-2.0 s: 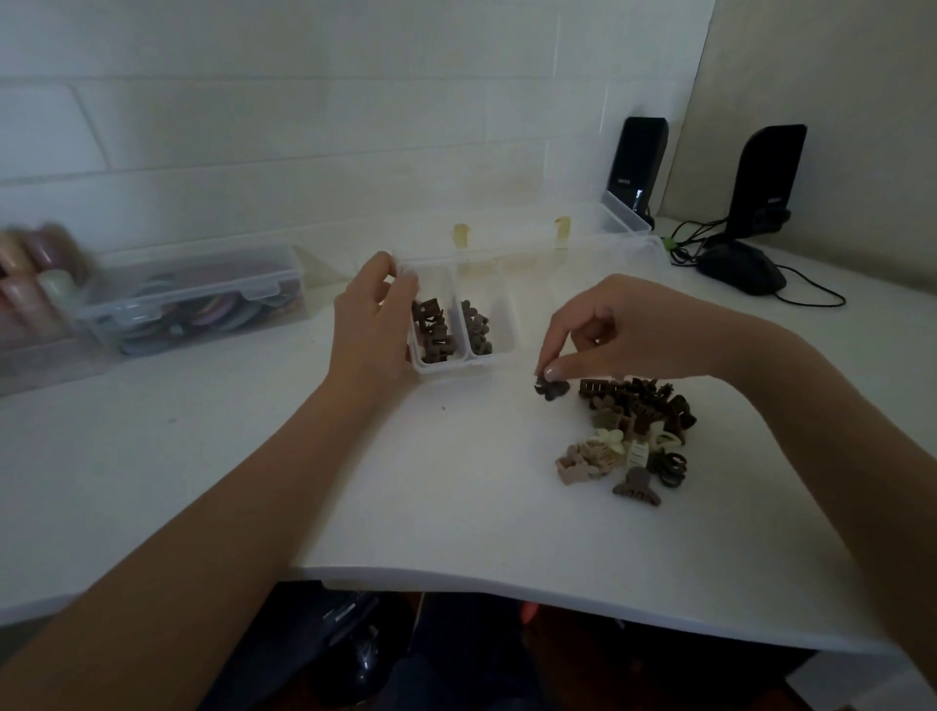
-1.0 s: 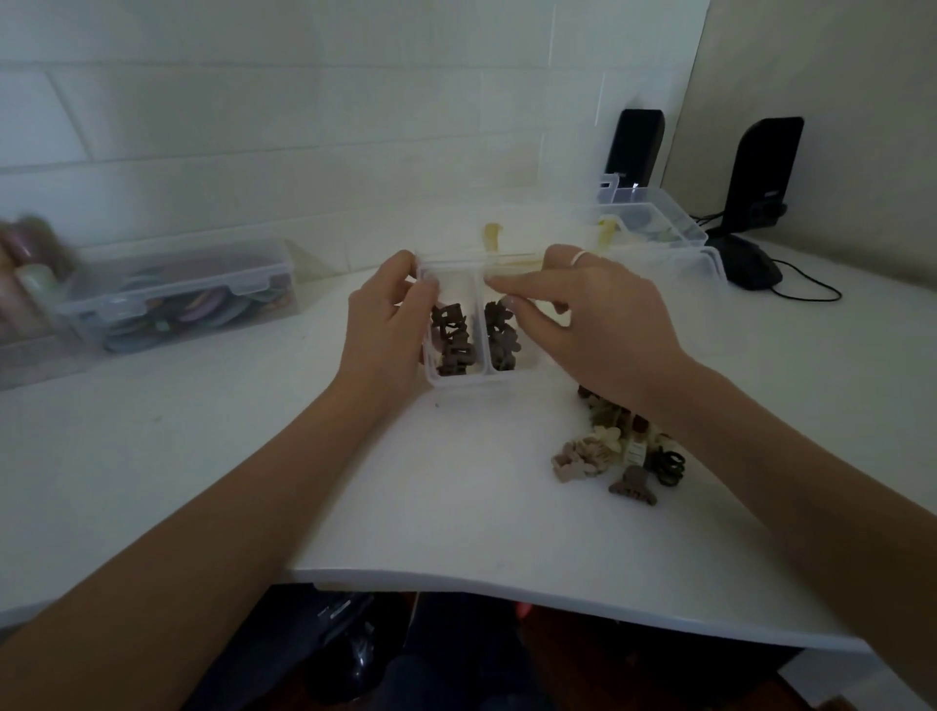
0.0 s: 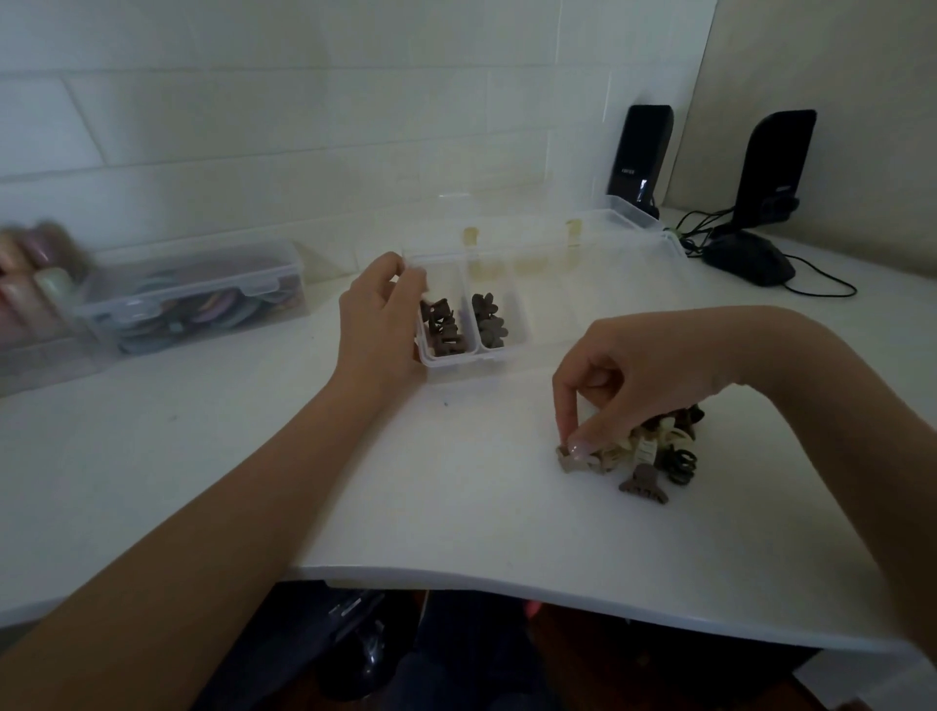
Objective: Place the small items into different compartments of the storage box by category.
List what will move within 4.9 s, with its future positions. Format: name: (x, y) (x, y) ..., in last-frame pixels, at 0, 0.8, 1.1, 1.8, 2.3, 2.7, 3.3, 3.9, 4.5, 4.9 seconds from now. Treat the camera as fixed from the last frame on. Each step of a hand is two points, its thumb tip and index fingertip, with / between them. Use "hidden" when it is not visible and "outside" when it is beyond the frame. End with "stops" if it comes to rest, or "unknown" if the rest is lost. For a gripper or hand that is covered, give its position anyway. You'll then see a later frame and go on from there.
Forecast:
clear compartment storage box with yellow handle: (545, 293) (563, 297) (565, 297) (557, 291) (547, 293) (549, 293) (580, 301) (576, 299) (554, 294) (555, 297)
pinkish beige flower hair clip: (572, 457) (516, 328) (512, 295) (494, 311) stops
tan flower hair clip: (602, 459) (602, 459) (602, 459) (602, 459) (602, 459) (580, 446) (534, 282) (508, 305) (483, 293) (483, 293)
left hand: (415, 271)/(412, 291) (429, 266)/(425, 296) (431, 268)/(426, 296) (426, 274)/(418, 296) (416, 271)/(417, 301) (419, 274)/(417, 301) (443, 274)/(434, 303) (438, 273)/(431, 303) (422, 275)/(417, 301) (419, 273)/(422, 302)
right hand: (560, 450)/(564, 442) (511, 330)/(531, 330) (512, 298)/(531, 306) (520, 319)/(515, 331) (581, 454)/(561, 441) (552, 433)/(552, 434) (519, 292)/(520, 274) (511, 306)/(493, 294) (583, 400)/(557, 401) (608, 454)/(599, 439)

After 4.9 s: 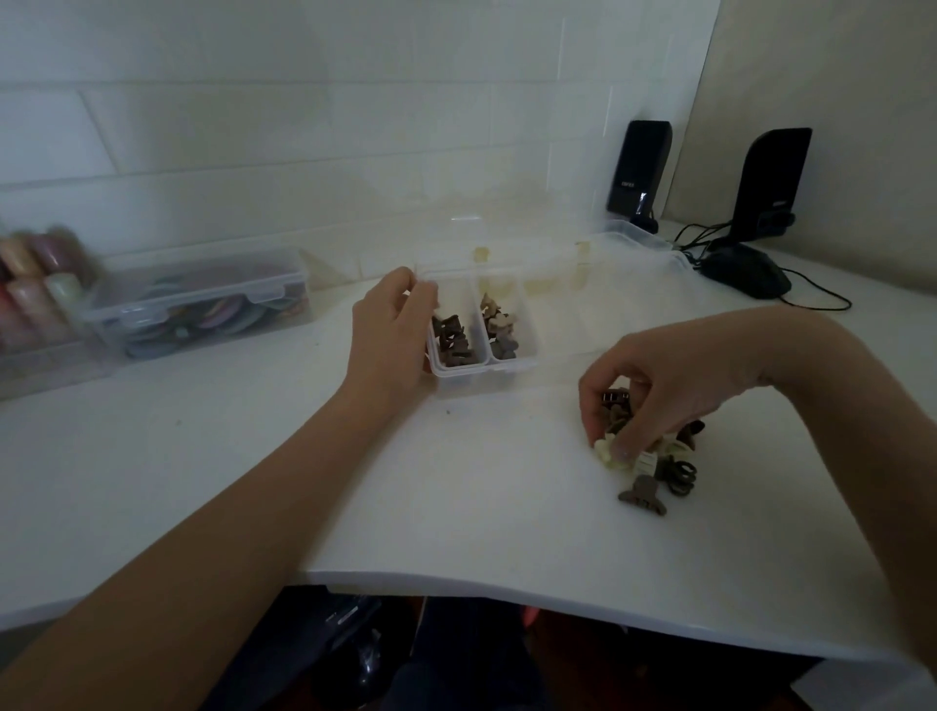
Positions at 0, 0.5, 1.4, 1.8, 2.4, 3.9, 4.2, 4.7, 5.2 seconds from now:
clear compartment storage box with yellow handle: (556, 308) (558, 307) (562, 306) (543, 308) (511, 304) (536, 283) (544, 288) stops
cream flower hair clip: (609, 450) (550, 361) (457, 329) stops
pile of small hair clips: (644, 422) (644, 422) (644, 422) (644, 422) (536, 400) (459, 395) stops
gray-brown square hair clip: hidden hidden hidden hidden hidden (461, 345) (511, 305) (490, 337) (490, 337)
cream rectangular hair clip: (644, 463) (644, 463) (644, 463) (644, 463) (548, 421) (499, 428) stops
black looped hair clip: (676, 475) (676, 475) (676, 475) (676, 475) (577, 429) (522, 424) stops
left hand: (424, 282)/(426, 311) (431, 286)/(425, 312) (430, 284)/(430, 311) (425, 285)/(425, 312) (380, 280)/(392, 304) (431, 263)/(447, 262) (439, 279)/(435, 278) (432, 276)/(433, 276) (427, 275)/(438, 272)
right hand: (609, 463)/(599, 448) (544, 347)/(552, 352) (530, 339)/(550, 335) (591, 292)/(605, 311) (511, 439)/(534, 351) (499, 366)/(482, 331) (529, 323)/(526, 304) (533, 321)/(511, 321) (510, 384)/(489, 368)

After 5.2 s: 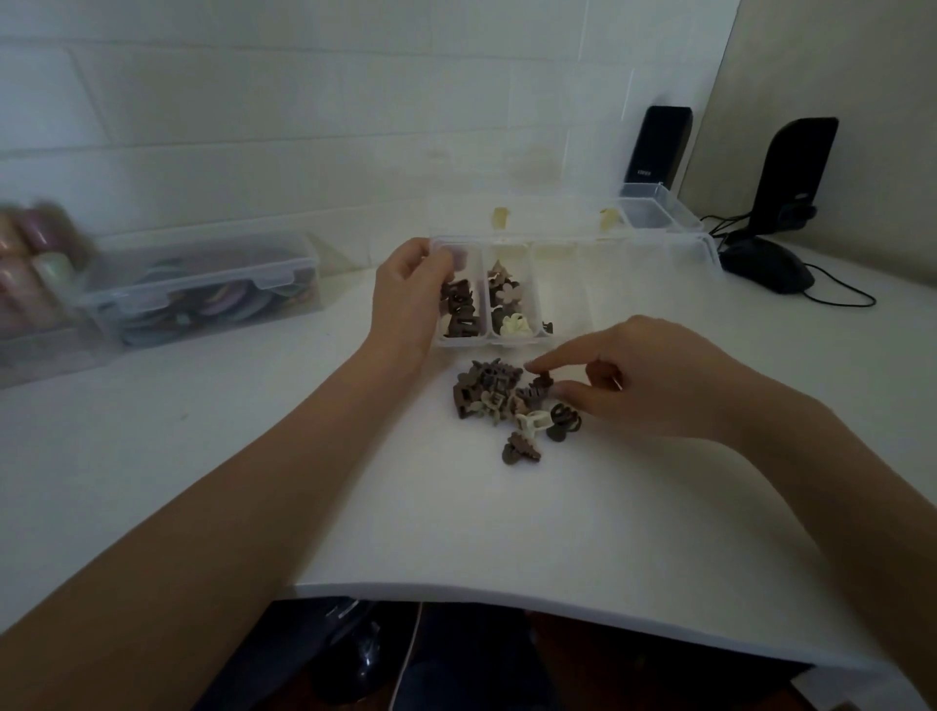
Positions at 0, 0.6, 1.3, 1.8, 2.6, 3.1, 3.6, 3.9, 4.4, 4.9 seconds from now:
clear compartment storage box with yellow handle: (574, 279) (575, 278) (576, 284) (558, 279) (547, 278) (544, 277) (539, 275) (541, 278) (544, 283) (553, 286)
dark reddish-brown hair clip: (542, 383) (555, 385) (584, 346) (575, 346) stops
mauve round-top hair clip: (527, 397) (527, 397) (527, 397) (527, 397) (621, 263) (604, 342) (607, 346) (609, 348) stops
cream rectangular hair clip: hidden hidden (568, 407) (568, 407) (568, 407) (568, 407) (568, 407) (567, 400) (615, 278) (578, 298)
left hand: (450, 262)/(462, 259) (458, 263)/(462, 259) (438, 288)/(453, 266) (437, 280)/(434, 270) (421, 288)/(427, 265) (415, 284)/(416, 254) (418, 281)/(419, 261) (417, 287)/(425, 264) (411, 291)/(415, 273) (417, 294)/(422, 269)
right hand: (543, 379)/(519, 362) (552, 378)/(538, 378) (574, 335)/(583, 339) (531, 382)/(525, 370) (622, 254)/(629, 261) (601, 336)/(596, 343) (556, 392)/(540, 377) (560, 396)/(563, 394) (618, 268)/(636, 282) (590, 292)/(603, 300)

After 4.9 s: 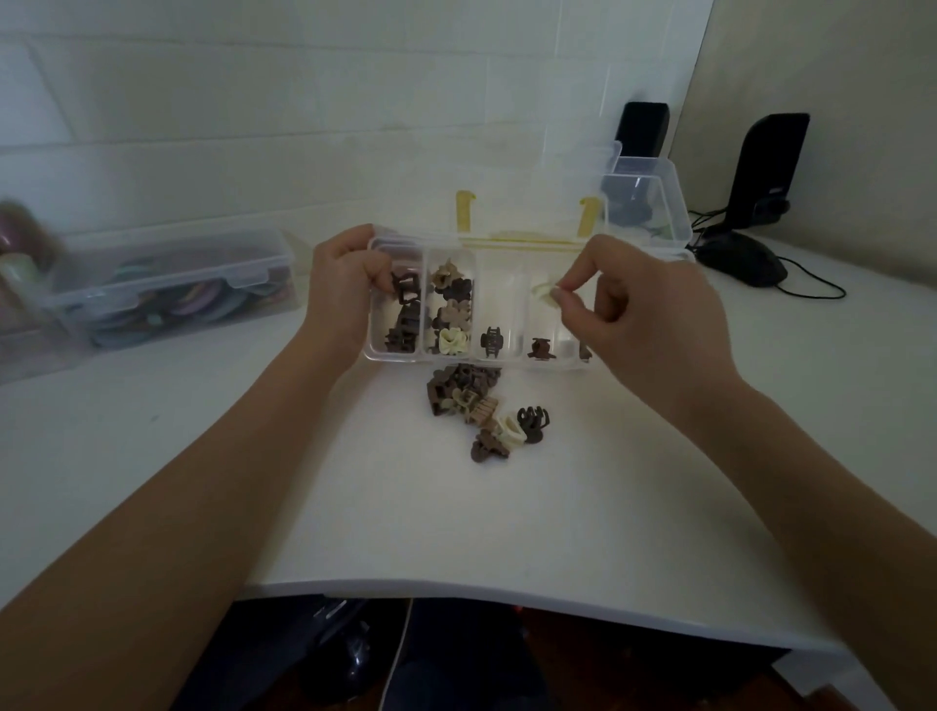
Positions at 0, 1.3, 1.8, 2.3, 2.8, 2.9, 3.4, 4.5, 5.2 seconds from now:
clear compartment storage box with yellow handle: (527, 281) (540, 282) (543, 279) (528, 277) (532, 276) (533, 276) (545, 284) (547, 285) (534, 287)
cream rectangular hair clip: (546, 293) (539, 291) (502, 333) (493, 347) stops
cream rectangular hair clip: (509, 430) (509, 430) (509, 430) (509, 430) (492, 421) (487, 404) (531, 297) (498, 339) (498, 339)
brown round-top hair clip: (488, 446) (488, 446) (488, 446) (488, 446) (488, 446) (488, 446) (488, 446) (467, 419) (575, 274)
left hand: (390, 291)/(396, 266) (402, 290)/(406, 273) (405, 292)/(416, 270) (406, 276)/(418, 270) (408, 280)/(411, 272) (407, 281)/(416, 276) (414, 285)/(420, 274) (411, 290)/(415, 275) (394, 293)/(416, 266)
right hand: (560, 287)/(572, 295) (555, 277)/(555, 277) (514, 329)/(513, 337) (509, 422)/(496, 396) (496, 423)/(495, 408) (495, 402)/(499, 397) (533, 295)/(544, 306) (484, 410)/(474, 402) (584, 267)/(595, 279)

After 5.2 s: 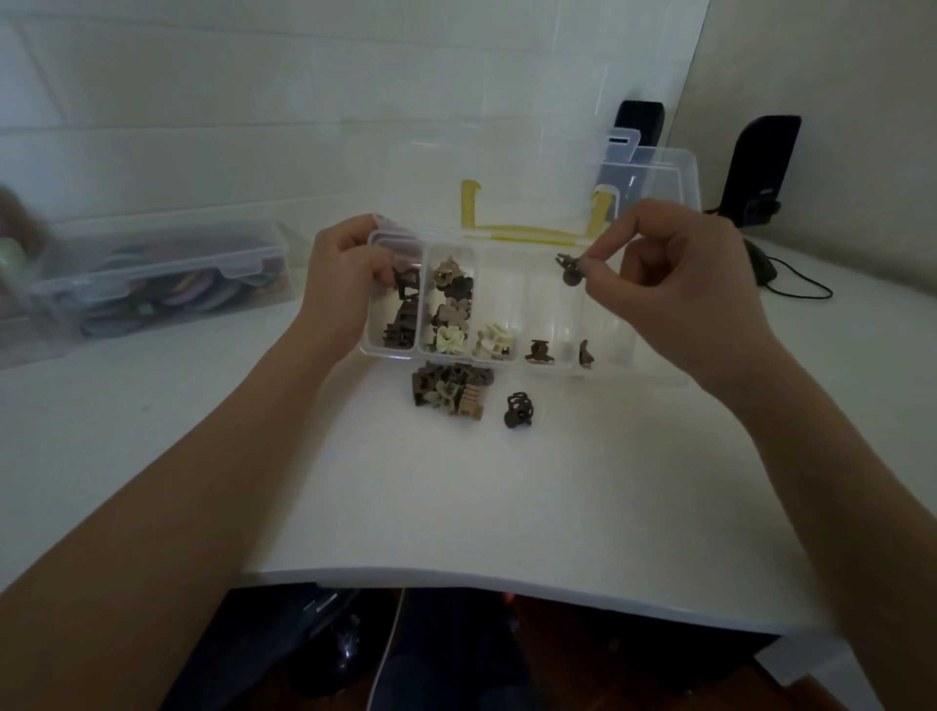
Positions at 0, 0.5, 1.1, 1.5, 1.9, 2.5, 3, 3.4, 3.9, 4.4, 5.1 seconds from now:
clear compartment storage box with yellow handle: (530, 281) (526, 279) (524, 274) (526, 274) (524, 273) (523, 274) (522, 273) (522, 272) (526, 273) (525, 272) (513, 272)
brown round-top hair clip: (571, 268) (594, 272) (534, 319) (540, 318) (587, 248) (607, 280) (582, 336) hidden hidden hidden hidden
tan claw hair clip: (470, 402) (470, 402) (470, 402) (470, 402) (470, 402) (470, 402) (470, 402) (470, 402) (471, 405) (486, 330) (579, 323)
left hand: (390, 285)/(412, 258) (386, 282)/(398, 261) (387, 282)/(405, 261) (389, 283)/(415, 257) (389, 282)/(406, 261) (386, 280)/(395, 266) (386, 280)/(387, 266) (387, 281)/(392, 270) (391, 279)/(390, 264) (391, 281)/(398, 268) (385, 278)/(383, 262)
right hand: (580, 261)/(590, 274) (598, 269)/(613, 273) (550, 303)/(558, 309) (552, 301)/(554, 312) (608, 235)/(607, 242) (611, 262)/(623, 272) (574, 263)/(577, 270) (468, 383)/(444, 354) (463, 400)/(463, 383) (501, 322)/(502, 319) (586, 296)/(577, 301)

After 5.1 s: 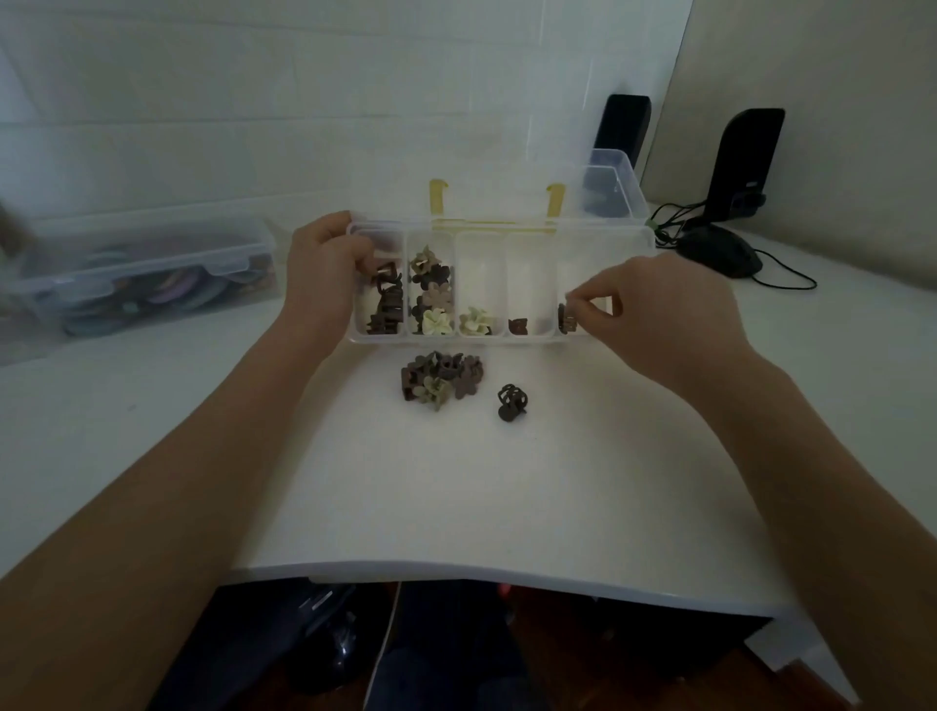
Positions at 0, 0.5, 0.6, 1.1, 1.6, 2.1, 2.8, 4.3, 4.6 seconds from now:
clear compartment storage box with yellow handle: (501, 265) (505, 264) (506, 264) (511, 266) (516, 268) stops
khaki flower hair clip: (432, 390) (432, 390) (443, 392) (450, 374) (443, 259) (432, 271) (437, 269) hidden hidden
gray-brown flower hair clip: (466, 381) (466, 381) (466, 381) (466, 381) (466, 381) (466, 381) (462, 381) (446, 270) (441, 265)
left hand: (372, 274)/(370, 257) (376, 274)/(366, 256) (378, 274)/(368, 257) (379, 276)/(369, 259) (386, 271)/(389, 259) (387, 272)/(385, 260) (385, 271)/(378, 259) (393, 273)/(393, 264) (395, 269)/(392, 262)
right hand: (573, 289)/(565, 294) (433, 410)/(416, 380) (433, 415)/(422, 382) (429, 391)/(458, 362) (444, 267)/(454, 252) (435, 266)/(431, 273) (453, 376)/(439, 367) (469, 271)/(466, 266) (433, 295)/(419, 283)

